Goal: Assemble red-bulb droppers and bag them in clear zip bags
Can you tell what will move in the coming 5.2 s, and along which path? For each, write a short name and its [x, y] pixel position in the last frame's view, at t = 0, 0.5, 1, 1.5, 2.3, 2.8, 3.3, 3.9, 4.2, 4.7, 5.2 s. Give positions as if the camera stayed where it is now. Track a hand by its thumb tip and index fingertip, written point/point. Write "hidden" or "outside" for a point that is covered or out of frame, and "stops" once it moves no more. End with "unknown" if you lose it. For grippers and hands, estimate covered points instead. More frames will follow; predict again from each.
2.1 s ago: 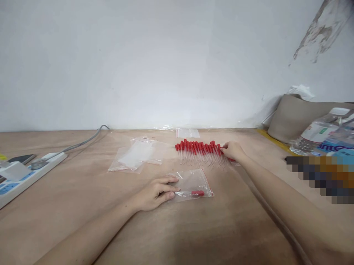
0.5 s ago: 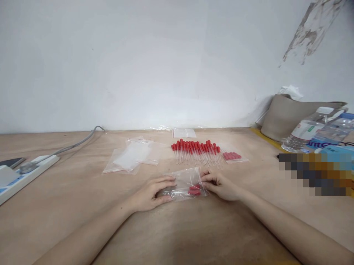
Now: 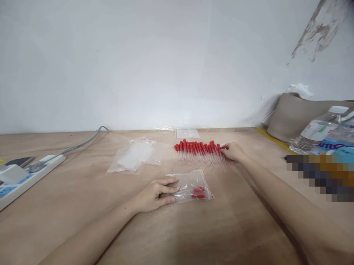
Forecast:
red-bulb dropper: [224, 155] [225, 155] [220, 168] [221, 168] [196, 183] [189, 184] stops
red-bulb dropper: hidden hidden hidden hidden hidden hidden hidden [221, 153] [220, 151] [219, 167] [196, 178]
right hand: [221, 150]/[221, 150] [222, 151]/[222, 152] [225, 156]/[230, 156] [224, 162]/[231, 161] [205, 182]/[204, 181] [203, 187]/[199, 180] [202, 186]/[202, 180] [217, 145]/[219, 144] [217, 145]/[218, 145] [223, 155]/[227, 155] [203, 176]/[205, 174]

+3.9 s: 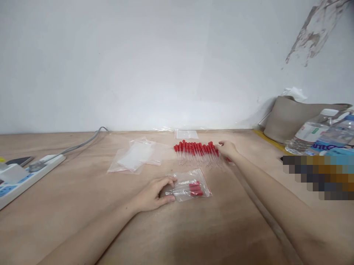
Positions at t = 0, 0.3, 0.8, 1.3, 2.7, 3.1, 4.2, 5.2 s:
clear zip bag: [189, 185] [188, 185] [188, 185] [187, 185] [188, 184] [188, 185] [187, 184] [226, 155]
red-bulb dropper: [219, 153] [218, 151] [217, 166] [195, 177] [188, 181] [188, 181] [187, 180] hidden
red-bulb dropper: hidden hidden hidden hidden [228, 146] [211, 166] [186, 177] hidden
left hand: [174, 198]/[175, 188] [174, 199]/[179, 185] [175, 198]/[180, 183] [174, 198]/[180, 180] [174, 199]/[179, 183] [174, 198]/[180, 182] [174, 198]/[180, 180] [153, 168]/[154, 163]
right hand: [216, 145]/[218, 144] [215, 146]/[216, 145] [222, 154]/[225, 155] [202, 176]/[204, 174] [222, 142]/[224, 143] [215, 161]/[220, 161] [196, 169]/[196, 174] unknown

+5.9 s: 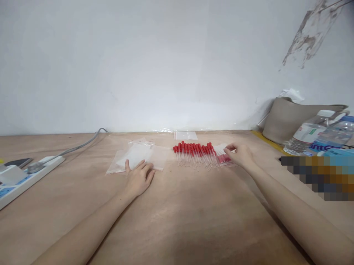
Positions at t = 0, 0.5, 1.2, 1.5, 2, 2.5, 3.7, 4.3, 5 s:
clear zip bag: [149, 159] [162, 183] [172, 190] [174, 189] [177, 189] [182, 186] [188, 186] [189, 186] [185, 187]
red-bulb dropper: hidden [211, 151] [208, 170] [201, 174] [189, 185] [188, 186] [188, 192] stops
red-bulb dropper: hidden hidden hidden hidden hidden hidden [209, 151] [214, 172] [189, 185]
left hand: [153, 170]/[154, 167] [162, 190]/[168, 180] [170, 198]/[177, 181] [172, 198]/[177, 179] [179, 197]/[183, 181] [173, 198]/[180, 185] [172, 198]/[181, 190] [172, 199]/[182, 189] [172, 199]/[181, 182]
right hand: [226, 150]/[227, 149] [210, 144]/[210, 147] [215, 159]/[218, 158] [208, 166]/[210, 165] [198, 183]/[199, 180] [200, 188]/[200, 186] [206, 144]/[208, 145] [219, 162]/[222, 163] [199, 185]/[195, 181]

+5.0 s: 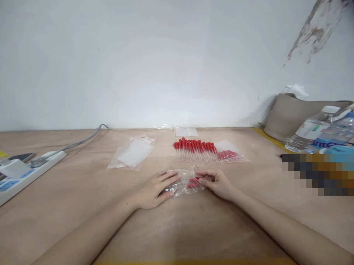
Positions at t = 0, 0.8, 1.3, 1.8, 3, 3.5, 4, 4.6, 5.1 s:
red-bulb dropper: hidden hidden hidden hidden [221, 157] [202, 172] [189, 181] stops
left hand: [172, 193]/[181, 177] [173, 194]/[181, 181] [173, 195]/[178, 180] [174, 196]/[174, 186] [173, 195]/[180, 181] [173, 194]/[180, 175] [174, 195]/[180, 176] [172, 192]/[173, 187] [172, 193]/[174, 186]
right hand: [198, 180]/[195, 176] [199, 178]/[201, 181] [199, 176]/[200, 176] [199, 177]/[202, 179] [224, 143]/[227, 142] [208, 168]/[213, 168] [198, 179]/[197, 185] [216, 148]/[215, 146] [216, 152]/[214, 150]

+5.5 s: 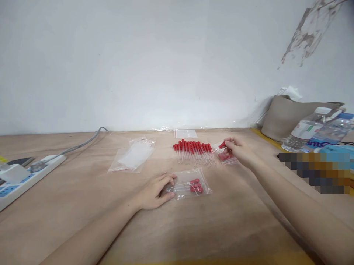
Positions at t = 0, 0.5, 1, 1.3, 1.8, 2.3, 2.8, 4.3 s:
red-bulb dropper: [219, 148] [213, 166] [190, 179] [187, 179] [188, 179] [188, 179] [188, 179] hidden
red-bulb dropper: hidden hidden hidden hidden [211, 150] [220, 145] [211, 166] [185, 174]
left hand: [173, 195]/[174, 188] [174, 194]/[174, 188] [174, 195]/[180, 177] [174, 195]/[180, 179] [174, 195]/[174, 188] [174, 196]/[180, 181] [174, 195]/[181, 181] [174, 195]/[181, 178]
right hand: [222, 144]/[224, 143] [218, 159]/[221, 159] [197, 176]/[198, 178] [197, 176]/[197, 179] [209, 144]/[209, 146] [219, 139]/[220, 137] [217, 161]/[220, 160] [195, 172]/[193, 176]

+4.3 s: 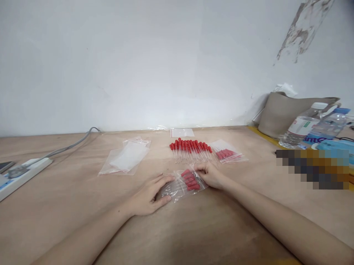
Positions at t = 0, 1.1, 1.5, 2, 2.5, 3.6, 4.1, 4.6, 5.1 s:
clear zip bag: [184, 183] [168, 182] [156, 157] [153, 153] stops
clear zip bag: [132, 155] [132, 155] [132, 155] [132, 155] [129, 153] hidden [185, 188] [186, 186] [183, 183]
red-bulb dropper: hidden [212, 153] [212, 153] [210, 152] [214, 151] [211, 165] [216, 162] [210, 167] [195, 177]
left hand: [170, 198]/[177, 179] [171, 203]/[183, 188] [154, 166]/[163, 163] [153, 161]/[158, 156] [135, 158]/[133, 159] unknown
right hand: [192, 172]/[190, 177] [190, 183]/[190, 171] [213, 149]/[212, 150] [210, 150]/[208, 149] [211, 147]/[210, 146] [217, 158]/[221, 157] [221, 155]/[225, 156] [215, 159]/[219, 159] [204, 179]/[203, 175]

